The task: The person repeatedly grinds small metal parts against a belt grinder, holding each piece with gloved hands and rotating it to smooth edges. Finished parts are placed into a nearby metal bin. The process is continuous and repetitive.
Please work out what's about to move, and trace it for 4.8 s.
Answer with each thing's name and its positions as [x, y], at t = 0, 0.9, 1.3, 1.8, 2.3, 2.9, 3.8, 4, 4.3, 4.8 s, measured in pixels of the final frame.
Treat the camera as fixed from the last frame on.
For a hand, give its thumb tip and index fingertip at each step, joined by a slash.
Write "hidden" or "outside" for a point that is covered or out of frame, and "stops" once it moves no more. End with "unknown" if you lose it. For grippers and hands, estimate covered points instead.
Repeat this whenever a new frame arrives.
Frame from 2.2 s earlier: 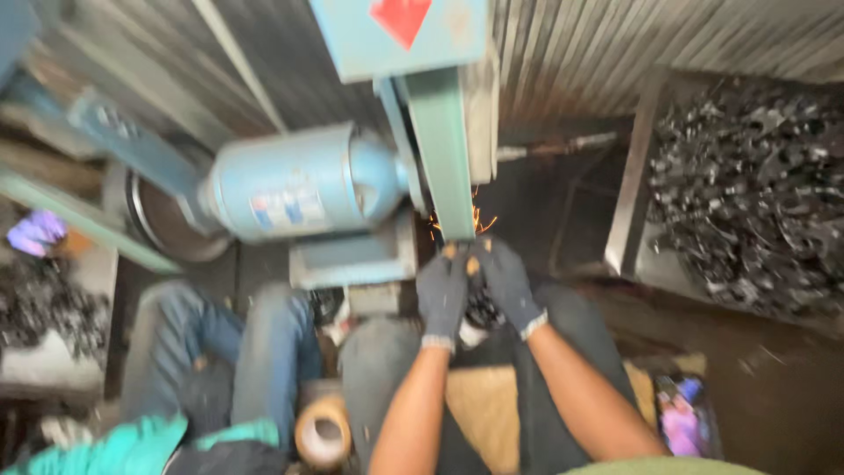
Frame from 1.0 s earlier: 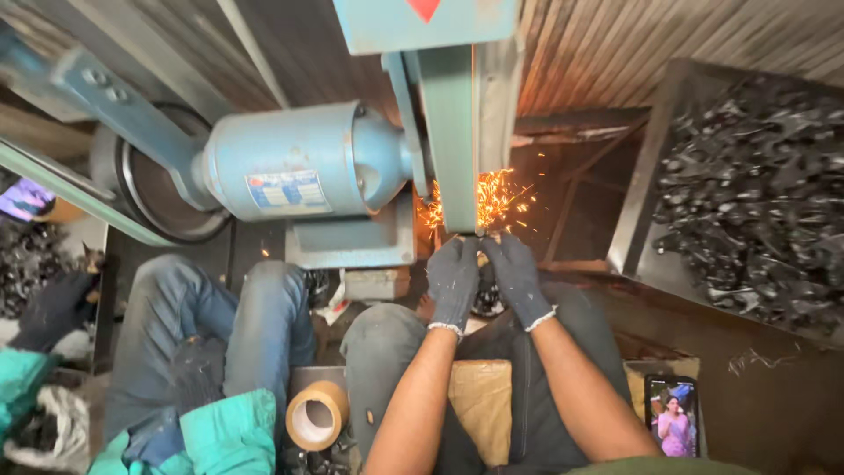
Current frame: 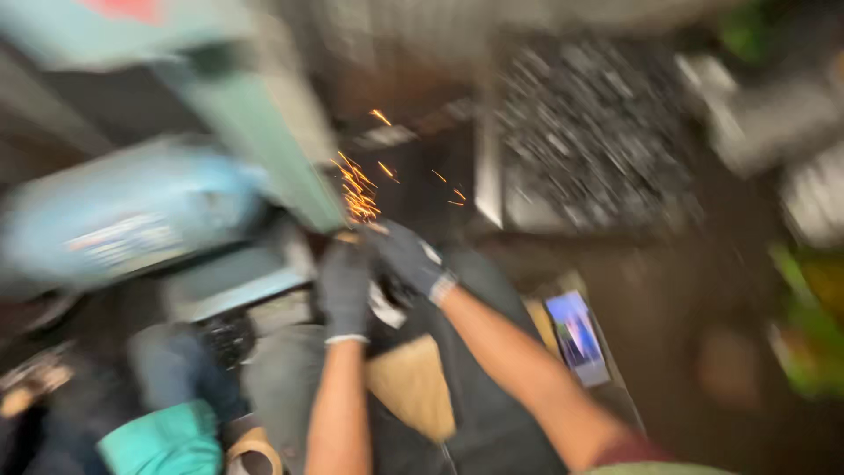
small dark forked metal part: [357, 231] [350, 239] [362, 231] [367, 228] [368, 268] [352, 236] [350, 231] [366, 252] [360, 247] [365, 242]
left hand: [364, 245]/[356, 233] [341, 248]/[339, 253] [358, 241]/[357, 249] [360, 244]/[358, 235] [362, 270]/[370, 276] [350, 251]/[359, 251] [349, 238]/[346, 239] [359, 256]/[364, 260] [354, 255]/[362, 254] [356, 253]/[358, 246]
right hand: [370, 236]/[358, 229] [354, 237]/[356, 238] [373, 230]/[368, 230] [382, 233]/[379, 220] [369, 289]/[357, 262] [348, 248]/[338, 244] [353, 248]/[342, 232] [372, 270]/[355, 244] [355, 261]/[343, 247] [366, 260]/[358, 234]

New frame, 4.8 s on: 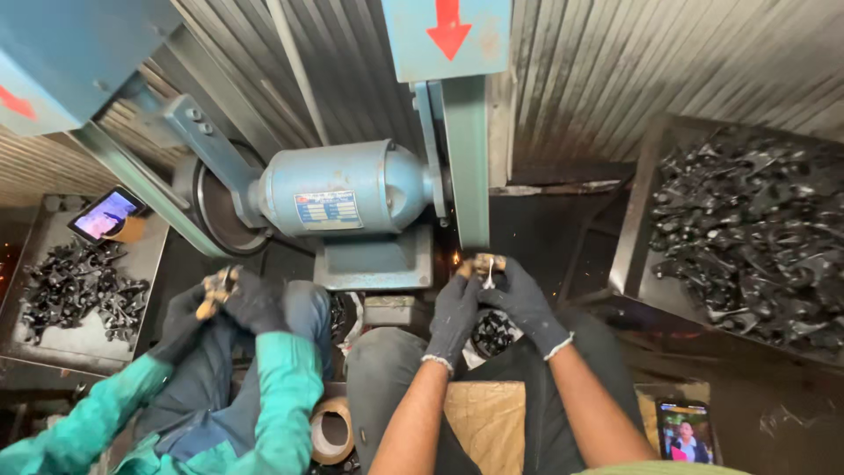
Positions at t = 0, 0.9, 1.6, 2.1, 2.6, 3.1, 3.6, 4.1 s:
small dark forked metal part: [487, 274] [507, 280] [514, 338] hidden hidden hidden hidden hidden
small dark forked metal part: hidden hidden hidden [490, 310] [503, 311] [477, 274] [470, 271] [488, 277]
left hand: [476, 281]/[478, 277] [484, 285]/[484, 274] [516, 333]/[499, 327] [490, 320]/[491, 305] [492, 319]/[495, 295] [466, 295]/[455, 286] [461, 276]/[454, 289] [480, 279]/[474, 268]
right hand: [483, 290]/[483, 266] [528, 263]/[528, 255] [642, 280]/[651, 265] [484, 326]/[504, 308] [499, 321]/[503, 320] [488, 291]/[479, 291] [478, 274]/[473, 273] [497, 283]/[493, 278]

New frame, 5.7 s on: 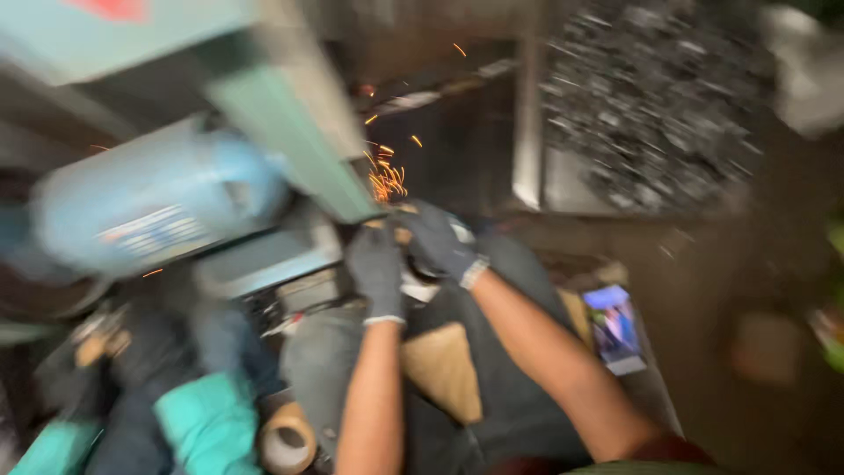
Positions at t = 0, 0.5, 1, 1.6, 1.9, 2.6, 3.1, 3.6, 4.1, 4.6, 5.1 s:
small dark forked metal part: [389, 216] [376, 239] [371, 217] [390, 210] [398, 206] [390, 253] [378, 215] [383, 227] [389, 234] [376, 212] [400, 221]
left hand: [385, 223]/[382, 231] [368, 254]/[366, 232] [365, 236]/[363, 243] [387, 221]/[386, 230] [390, 226]/[388, 226] [380, 253]/[388, 251] [372, 229]/[384, 228] [377, 232]/[380, 226] [379, 235]/[387, 233] [375, 223]/[387, 229] [397, 237]/[398, 245]
right hand: [403, 216]/[393, 217] [387, 237]/[379, 228] [383, 225]/[385, 225] [400, 203]/[396, 205] [411, 207]/[403, 194] [390, 280]/[370, 247] [371, 227]/[361, 226] [384, 242]/[371, 222] [393, 255]/[377, 223] [375, 222]/[363, 217] [408, 221]/[407, 193]

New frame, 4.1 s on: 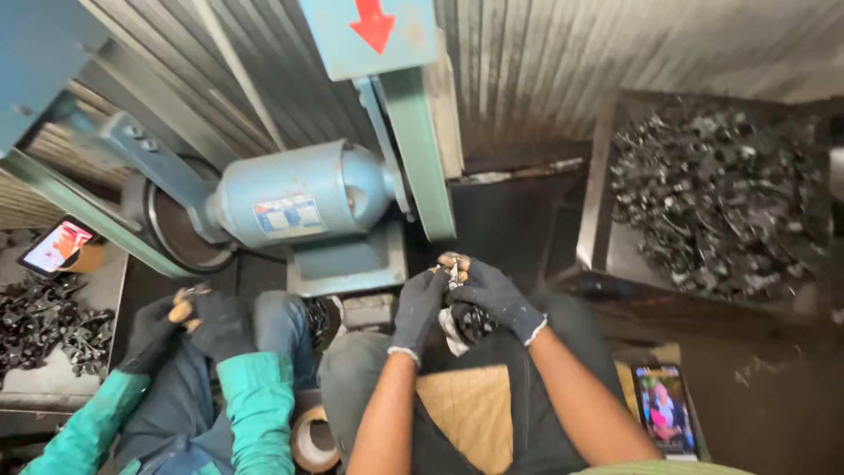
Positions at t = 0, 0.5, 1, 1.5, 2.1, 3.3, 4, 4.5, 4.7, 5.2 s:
small dark forked metal part: [454, 273] [445, 255] [466, 263] [462, 239] hidden hidden hidden hidden hidden hidden
small dark forked metal part: hidden hidden hidden hidden hidden [462, 277] [443, 259] [459, 261] [449, 254] [463, 265]
left hand: [445, 271]/[452, 273] [442, 265]/[450, 274] [461, 276]/[459, 286] [468, 260]/[474, 254] [497, 309]/[485, 306] [456, 289]/[450, 263] [437, 266]/[435, 264] [450, 263]/[443, 258] [443, 257]/[438, 268] [459, 270]/[454, 259]
right hand: [454, 291]/[446, 262] [444, 261]/[433, 257] [473, 264]/[477, 241] [464, 227]/[467, 217] [651, 236]/[653, 224] [466, 284]/[456, 280] [452, 267]/[450, 258] [467, 268]/[460, 262] [460, 255]/[452, 252] [474, 273]/[472, 262]

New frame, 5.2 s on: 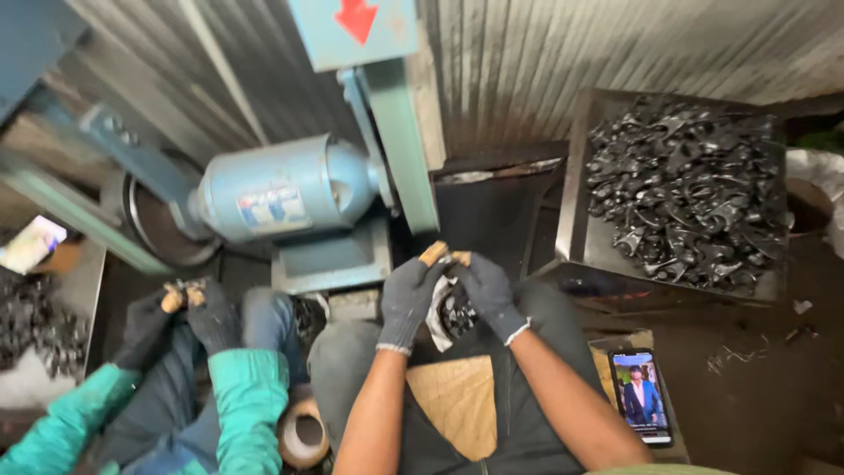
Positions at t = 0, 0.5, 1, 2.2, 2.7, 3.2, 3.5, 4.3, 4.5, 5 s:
small dark forked metal part: [447, 260] [429, 249] [438, 244] [429, 249] [444, 250] [437, 268] [437, 279] [433, 248] [439, 258] [430, 249]
left hand: [443, 264]/[439, 254] [422, 252]/[425, 255] [442, 246]/[441, 250] [426, 254]/[422, 270] [438, 252]/[437, 261] [430, 271]/[418, 281] [430, 276]/[432, 277] [427, 257]/[434, 264] [430, 266]/[432, 265] [426, 251]/[424, 249]
right hand: [458, 267]/[456, 257] [436, 253]/[440, 259] [452, 250]/[449, 248] [437, 248]/[441, 254] [452, 243]/[450, 243] [438, 283]/[444, 264] [441, 294]/[431, 274] [431, 262]/[423, 249] [440, 279]/[431, 252] [430, 265]/[426, 250]

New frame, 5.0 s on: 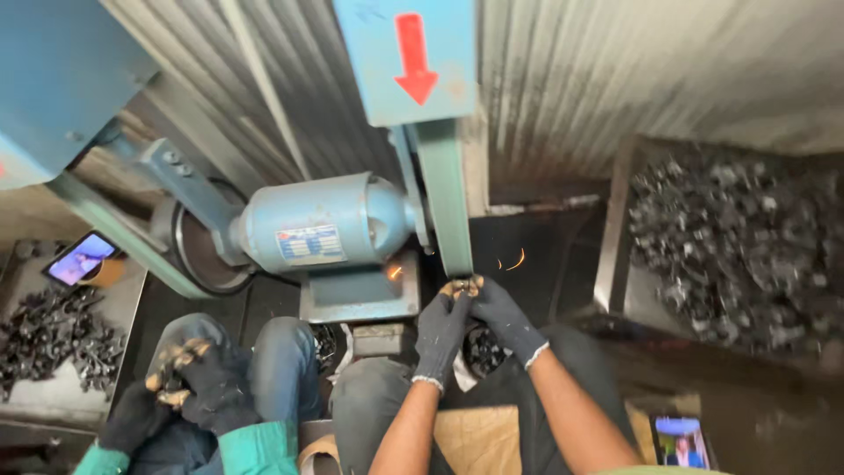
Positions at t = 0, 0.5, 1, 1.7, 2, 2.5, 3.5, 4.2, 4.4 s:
small dark forked metal part: [463, 288] [460, 289] [480, 293] [484, 284] hidden hidden hidden hidden hidden
small dark forked metal part: hidden hidden hidden hidden hidden hidden hidden [583, 302] [487, 344]
left hand: [459, 291]/[457, 287] [455, 302]/[467, 310] [470, 307]/[468, 308] [473, 300]/[479, 293] [486, 332]/[478, 319] [505, 344]/[500, 336] [517, 363]/[505, 355] [501, 348]/[516, 346] [478, 344]/[493, 341]
right hand: [461, 304]/[457, 288] [460, 301]/[450, 293] [484, 301]/[483, 280] [502, 275]/[499, 270] [626, 296]/[642, 291] [637, 299]/[656, 290] [632, 296]/[649, 277] [589, 291]/[591, 273] [490, 336]/[492, 315]

